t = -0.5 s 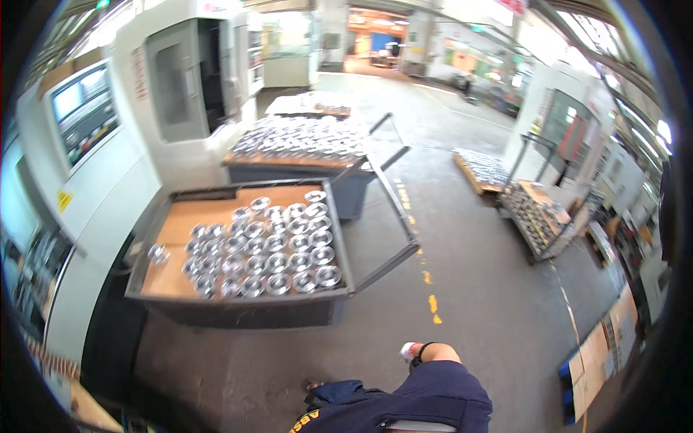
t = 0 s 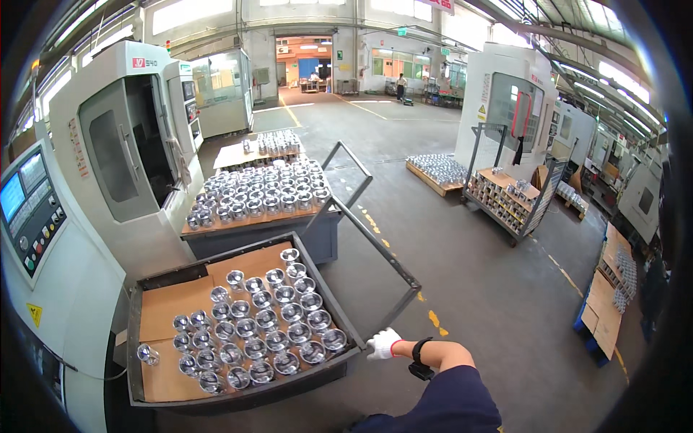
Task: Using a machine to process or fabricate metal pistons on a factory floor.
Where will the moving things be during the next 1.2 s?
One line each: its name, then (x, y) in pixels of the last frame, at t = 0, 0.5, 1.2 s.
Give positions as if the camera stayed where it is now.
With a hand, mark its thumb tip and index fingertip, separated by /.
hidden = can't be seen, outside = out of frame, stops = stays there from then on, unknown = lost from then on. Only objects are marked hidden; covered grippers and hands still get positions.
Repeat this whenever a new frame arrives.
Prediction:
right hand: (371, 359)/(372, 346) (287, 368)/(284, 351) (233, 375)/(218, 364)

